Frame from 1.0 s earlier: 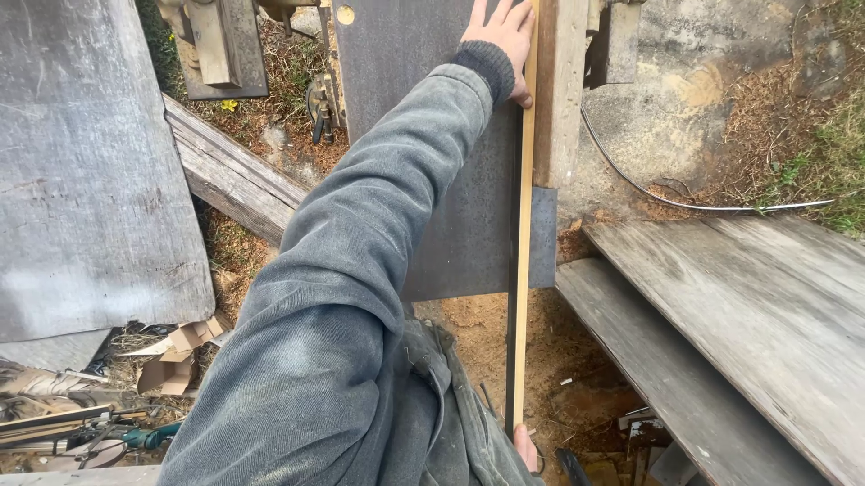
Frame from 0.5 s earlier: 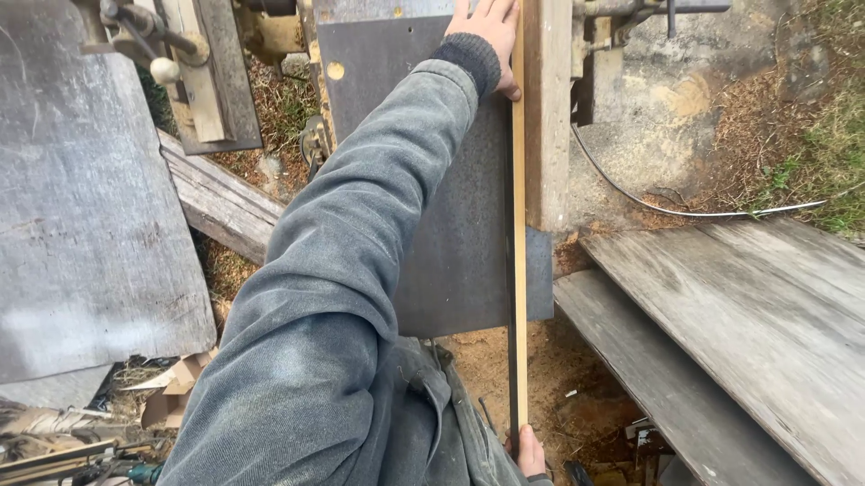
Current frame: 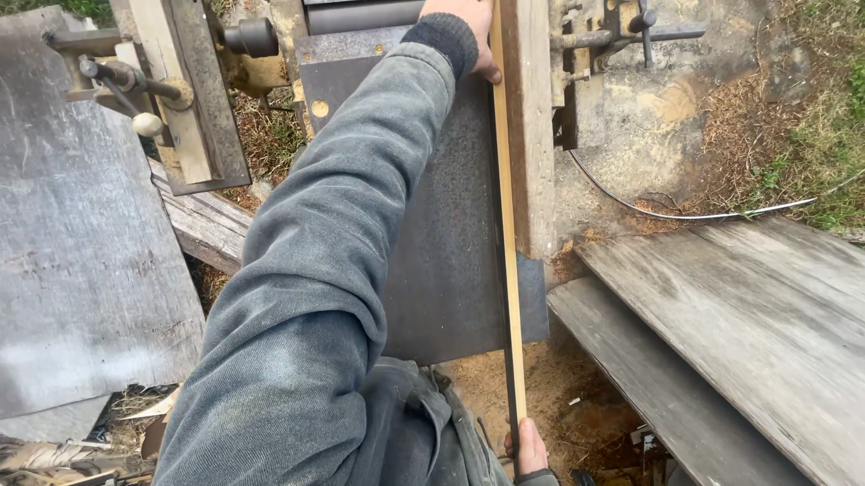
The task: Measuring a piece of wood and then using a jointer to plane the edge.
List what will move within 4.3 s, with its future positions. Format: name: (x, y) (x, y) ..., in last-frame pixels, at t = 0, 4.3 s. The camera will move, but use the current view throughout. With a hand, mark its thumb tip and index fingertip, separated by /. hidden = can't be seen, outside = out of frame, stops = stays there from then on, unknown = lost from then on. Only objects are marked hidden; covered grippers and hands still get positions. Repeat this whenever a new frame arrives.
long thin wooden strip with dark face: (507, 203) (498, 183)
left hand: (498, 79)/(481, 5) (481, 82)/(475, 54)
right hand: (529, 420)/(509, 422) (517, 383)/(507, 382)

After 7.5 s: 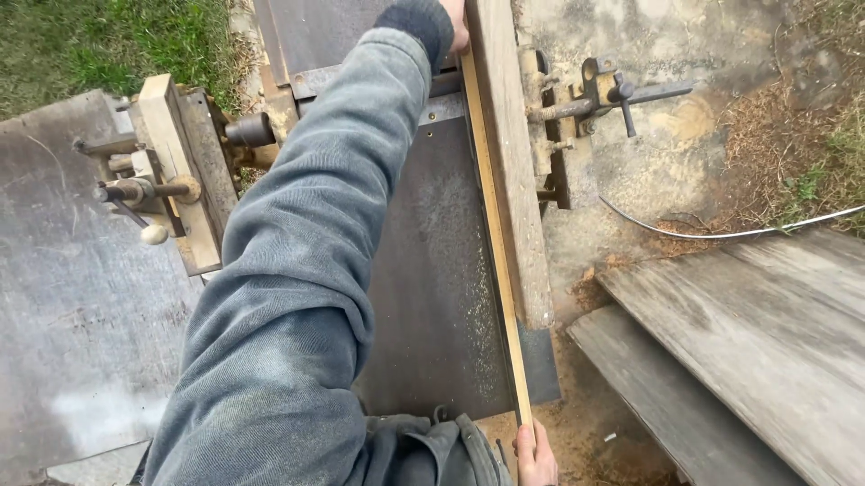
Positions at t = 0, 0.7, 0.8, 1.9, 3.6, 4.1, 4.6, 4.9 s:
long thin wooden strip with dark face: (491, 196) (488, 182) (488, 189) (510, 333) (494, 261) (495, 249) (488, 218) (501, 302)
right hand: (527, 427)/(527, 415) (524, 405)/(528, 397) (525, 402)/(526, 394) outside (529, 454)/(532, 441) (527, 428)/(532, 413) (522, 414)/(541, 399) (529, 446)/(530, 429)

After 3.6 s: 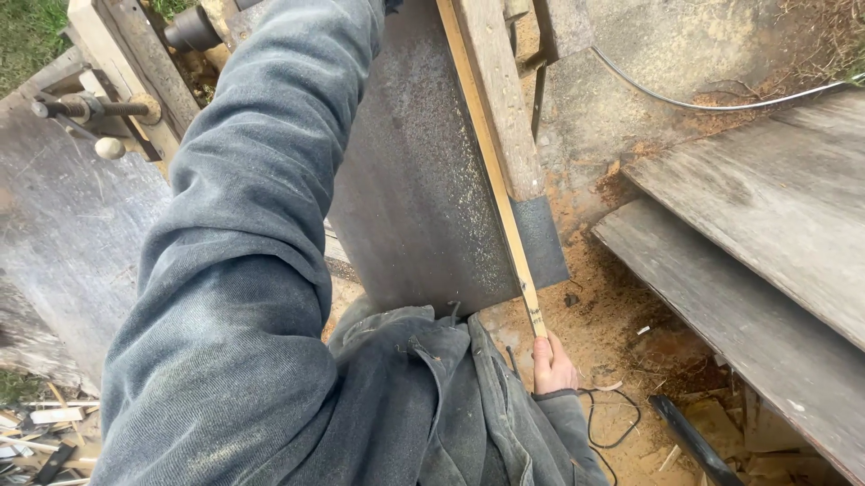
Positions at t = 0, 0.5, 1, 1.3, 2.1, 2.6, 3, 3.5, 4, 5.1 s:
long thin wooden strip with dark face: (491, 155) (481, 134) (466, 97) (495, 192) (511, 251) (515, 251) (511, 238) (507, 222) (501, 198) (481, 136)
right hand: (539, 341)/(545, 331) (534, 316)/(541, 303) (527, 302)/(550, 290) (540, 334)/(542, 320) (571, 446)/(571, 442) (573, 453)/(569, 457) (570, 440)/(567, 447) (568, 427)/(564, 432) (564, 412)/(560, 417) (550, 373)/(551, 374)

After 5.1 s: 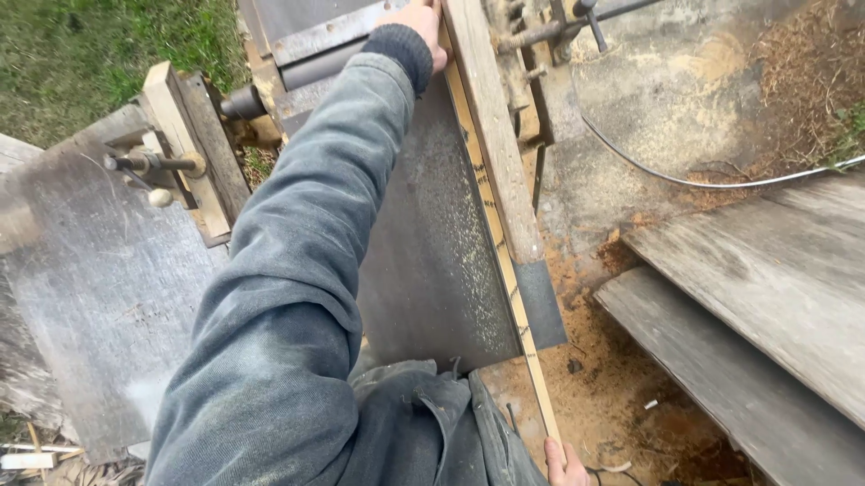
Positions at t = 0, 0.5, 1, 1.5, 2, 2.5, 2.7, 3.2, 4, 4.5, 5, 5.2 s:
long thin wooden strip with dark face: (488, 200) (486, 188) (492, 218) (480, 176) (501, 240) (502, 265) (500, 262) (458, 131) (441, 94) (464, 153) (465, 143) (461, 141)
left hand: (437, 50)/(431, 11) (459, 127)/(448, 68) (480, 198)/(466, 148) (501, 249)/(485, 194) (488, 222)/(481, 171) (479, 209)/(475, 157) (476, 209)/(471, 155) (474, 194)/(464, 139) (465, 145)/(452, 86) (474, 177)/(462, 121) (488, 210)/(476, 154) (495, 212)/(474, 153)
right hand: (551, 438)/(552, 441) (547, 414)/(547, 422) (535, 388)/(536, 403) (527, 355)/(531, 363) (536, 363)/(533, 359) (542, 423)/(537, 431) (541, 425)/(539, 429) (550, 411)/(539, 390) (525, 370)/(519, 342) (516, 332)/(510, 305) (499, 288)/(496, 256) (499, 280)/(492, 245)

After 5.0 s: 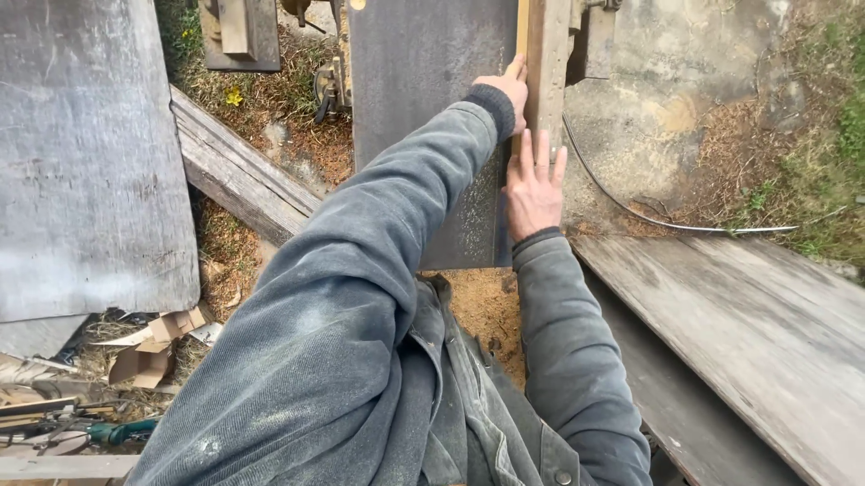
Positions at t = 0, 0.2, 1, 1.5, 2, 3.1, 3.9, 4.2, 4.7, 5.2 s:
long thin wooden strip with dark face: (523, 40) (521, 37) (520, 1) (525, 34) outside outside outside outside outside outside
left hand: (513, 121)/(519, 65) (519, 125)/(519, 63) (521, 72)/(519, 25) (518, 22)/(516, 7) outside outside outside outside outside (503, 6)/(506, 22)
right hand: (506, 189)/(517, 153) (509, 180)/(517, 141) (508, 136)/(515, 91) (516, 98)/(518, 64) (513, 47)/(516, 20) outside outside outside outside (506, 184)/(523, 170)

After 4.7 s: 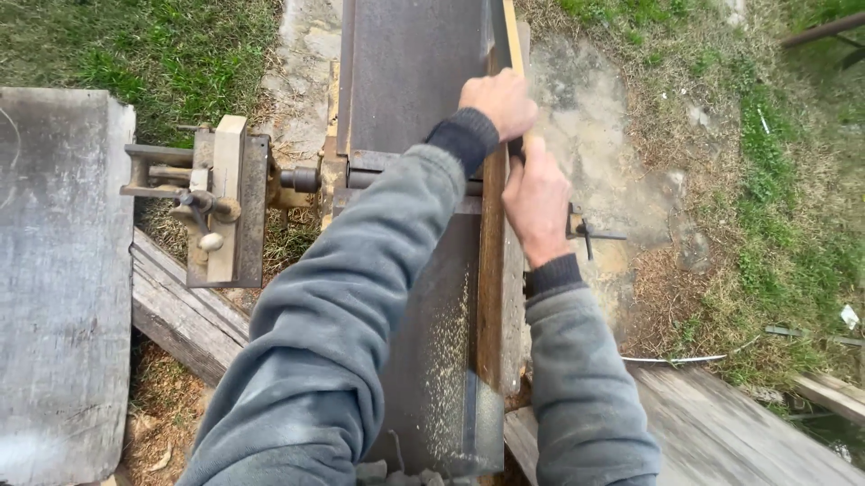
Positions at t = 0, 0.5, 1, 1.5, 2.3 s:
long thin wooden strip with dark face: (510, 40) (493, 277) (482, 480) outside (470, 465)
left hand: (524, 104)/(512, 106) (479, 318)/(478, 299) (490, 483)/(512, 472) outside outside
right hand: (517, 159)/(526, 143) outside outside outside outside

